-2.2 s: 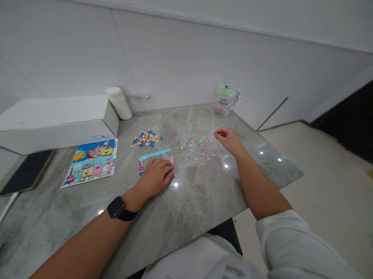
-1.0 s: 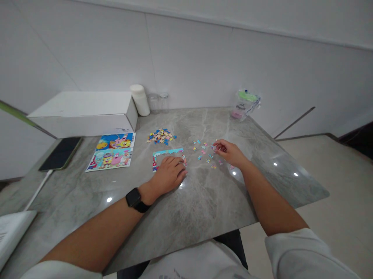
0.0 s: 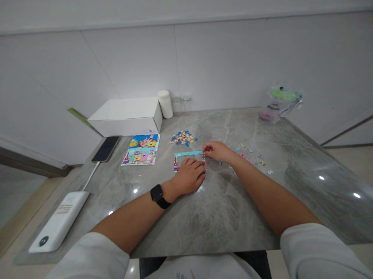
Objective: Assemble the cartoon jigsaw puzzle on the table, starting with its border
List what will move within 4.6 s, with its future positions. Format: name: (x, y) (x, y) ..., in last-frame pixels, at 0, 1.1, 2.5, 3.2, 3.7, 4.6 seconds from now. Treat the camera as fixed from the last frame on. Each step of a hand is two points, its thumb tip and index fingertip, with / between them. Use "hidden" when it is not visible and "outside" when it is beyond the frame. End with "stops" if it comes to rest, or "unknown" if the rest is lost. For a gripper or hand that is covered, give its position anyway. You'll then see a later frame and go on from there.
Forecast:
partly assembled puzzle border: (190, 160) (190, 160) (190, 160) (190, 160) (189, 162) (192, 169)
left hand: (206, 176)/(206, 173) (206, 178)/(206, 173) (206, 178)/(207, 172) (191, 161)/(192, 155) (177, 169)/(177, 158) (180, 176)/(179, 169)
right hand: (204, 154)/(203, 154) (204, 155)/(203, 156) (202, 154)/(202, 152) (207, 147)/(204, 143) (206, 164)/(204, 158) (209, 172)/(206, 166)

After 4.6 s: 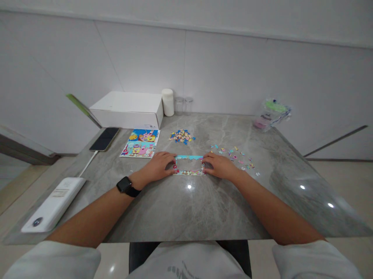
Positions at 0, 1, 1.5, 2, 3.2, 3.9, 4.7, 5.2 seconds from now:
left hand: (177, 171)/(176, 165) (176, 159)/(177, 156) (176, 162)/(178, 160) stops
right hand: (204, 170)/(201, 164) (234, 149)/(237, 135) (243, 151)/(241, 144) (238, 157)/(235, 155) (232, 167)/(230, 166) (222, 169)/(222, 168) (240, 153)/(238, 153) (231, 157)/(230, 158)

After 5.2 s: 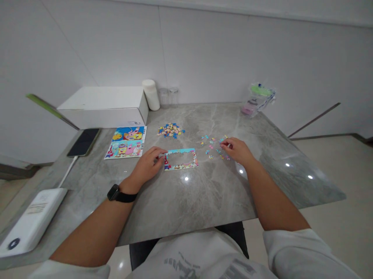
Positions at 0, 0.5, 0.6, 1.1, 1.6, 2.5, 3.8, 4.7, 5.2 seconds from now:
small yellowish puzzle piece: hidden hidden hidden hidden (204, 143) (202, 145) (179, 159) (179, 164) (179, 164)
left hand: (164, 157)/(168, 154) (165, 158)/(168, 155) (165, 158)/(169, 155) (165, 158)/(168, 155) (166, 159)/(170, 157) (166, 160)/(171, 157) (174, 171)/(176, 170) (176, 174)/(179, 173) (176, 175)/(179, 173)
right hand: (222, 146)/(221, 147) (229, 140)/(229, 144) (233, 139)/(232, 141) (230, 141)/(228, 142) (206, 145)/(204, 142) (204, 145)/(202, 145) (182, 159)/(180, 159) (183, 162)/(179, 163) (181, 163)/(179, 163)

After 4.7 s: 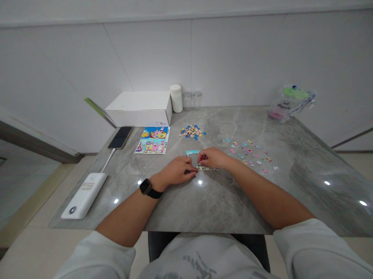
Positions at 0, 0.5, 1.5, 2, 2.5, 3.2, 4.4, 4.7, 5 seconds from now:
left hand: (196, 174)/(199, 173) (196, 174)/(199, 173) (189, 162)/(190, 163) (188, 164)/(190, 163) (189, 164)/(191, 162) (196, 173)/(200, 169) stops
right hand: (203, 163)/(199, 163) (201, 164)/(198, 163) (202, 162)/(200, 160) (203, 158)/(201, 157) (205, 158)/(201, 158) (203, 161)/(198, 161) (221, 148)/(219, 147) (222, 150)/(222, 150) (220, 151)/(221, 150)

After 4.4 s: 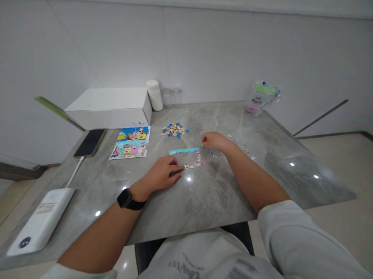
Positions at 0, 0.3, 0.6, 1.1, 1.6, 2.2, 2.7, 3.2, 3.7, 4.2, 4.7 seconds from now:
small multicolored puzzle piece: hidden hidden hidden hidden hidden (246, 150) (244, 149) (206, 134) (183, 154) (182, 161) (183, 161)
left hand: (181, 175)/(185, 169) (180, 174)/(185, 169) (180, 174)/(185, 169) (180, 173)/(186, 168) (179, 169)/(183, 167) (177, 165)/(177, 164) (177, 165)/(178, 163) (179, 169)/(181, 166) (180, 172)/(183, 170) (181, 175)/(184, 171) (181, 175)/(184, 171)
right hand: (204, 144)/(202, 144) (205, 146)/(206, 146) (203, 147)/(204, 146) (203, 146)/(200, 145) (236, 123)/(234, 123) (251, 154)/(247, 153) (248, 152)/(246, 151) (208, 135)/(207, 135) (185, 154)/(183, 155) (185, 161)/(183, 162) (185, 161)/(183, 161)

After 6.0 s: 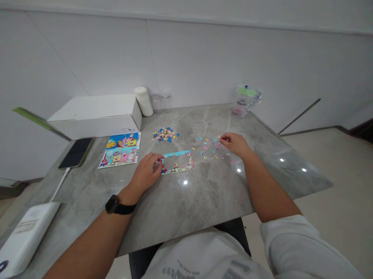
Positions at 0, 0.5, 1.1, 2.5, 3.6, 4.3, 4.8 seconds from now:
small pale puzzle piece: hidden hidden hidden hidden (207, 160) (176, 156) (175, 161)
left hand: (160, 164)/(164, 159) (162, 164)/(164, 159) (163, 164)/(165, 160) (163, 165)/(167, 161) (164, 166)/(169, 162) (172, 175)/(177, 169) (174, 177)/(178, 170)
right hand: (221, 141)/(220, 142) (226, 140)/(225, 139) (209, 154)/(205, 154) (220, 145)/(217, 144) (209, 160)/(206, 160) (179, 155)/(176, 155) (178, 159)/(175, 159)

